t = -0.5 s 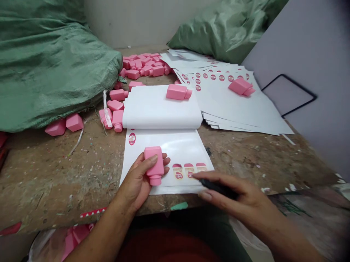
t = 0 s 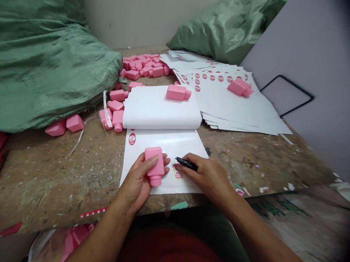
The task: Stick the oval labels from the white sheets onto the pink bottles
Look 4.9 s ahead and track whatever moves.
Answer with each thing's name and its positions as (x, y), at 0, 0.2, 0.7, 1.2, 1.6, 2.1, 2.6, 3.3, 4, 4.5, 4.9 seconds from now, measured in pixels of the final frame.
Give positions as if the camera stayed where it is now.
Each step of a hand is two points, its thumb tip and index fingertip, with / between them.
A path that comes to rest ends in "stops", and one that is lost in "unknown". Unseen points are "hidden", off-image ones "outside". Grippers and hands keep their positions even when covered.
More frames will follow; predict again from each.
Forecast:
pink plastic bottle: (154, 165) (154, 165) (160, 176) (166, 194) (163, 192) (162, 192) (162, 192) (164, 196) (159, 196) stops
black pen: (188, 164) (189, 165) (209, 186) (194, 185) (188, 180) (186, 179) (186, 178) (188, 181) (189, 182) (186, 182) (184, 179)
cream and pink sticker label: (178, 172) (178, 172) (177, 201) (171, 206) (167, 198) (165, 196) (165, 196) (167, 198) (167, 209) (163, 202) (163, 198)
left hand: (158, 156)/(159, 151) (157, 155)/(158, 150) (165, 166)/(162, 156) (146, 168)/(164, 165) (149, 169)/(161, 163) (149, 170)/(160, 165) (149, 170)/(160, 166) (164, 186)/(160, 165) (151, 175)/(157, 163) stops
right hand: (177, 165)/(184, 170) (180, 167)/(183, 172) (186, 187)/(188, 195) (170, 189)/(174, 191) (167, 183)/(174, 186) (166, 182)/(173, 187) (167, 182)/(173, 188) (167, 183)/(174, 189) (168, 190)/(176, 192) (163, 186)/(171, 188) (162, 183)/(171, 186)

